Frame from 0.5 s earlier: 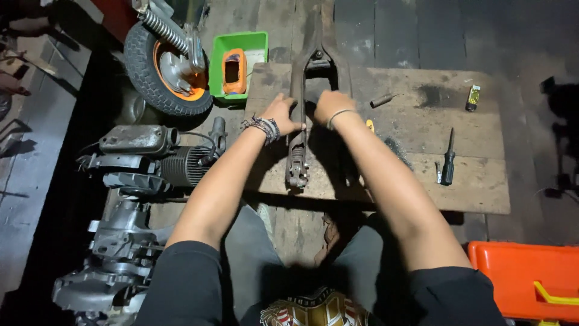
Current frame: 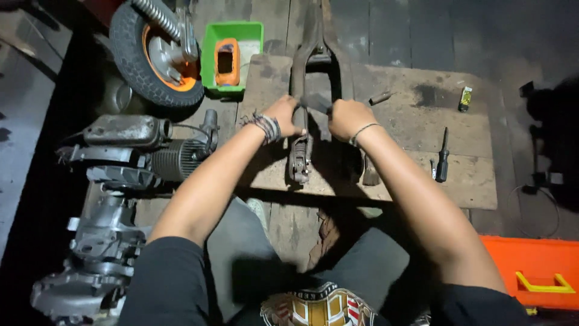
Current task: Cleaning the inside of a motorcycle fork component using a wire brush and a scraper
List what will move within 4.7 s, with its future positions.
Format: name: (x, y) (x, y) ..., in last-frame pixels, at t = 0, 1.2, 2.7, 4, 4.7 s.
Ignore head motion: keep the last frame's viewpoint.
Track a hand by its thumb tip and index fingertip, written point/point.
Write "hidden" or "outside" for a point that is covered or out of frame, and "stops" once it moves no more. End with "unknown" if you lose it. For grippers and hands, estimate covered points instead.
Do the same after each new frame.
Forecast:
rusty metal motorcycle fork: (318, 60) (319, 61) (320, 63) (305, 62) (305, 62)
flat metal scraper: (318, 103) (328, 112) (324, 134) (316, 80) (333, 45)
left hand: (306, 131)/(298, 104) (303, 140)/(298, 109) (303, 142)/(299, 114) (275, 138)/(266, 118) (268, 131)/(259, 110)
right hand: (333, 122)/(338, 120) (342, 135)/(347, 132) (340, 148)/(343, 149) (320, 97)/(320, 95) (332, 67)/(332, 51)

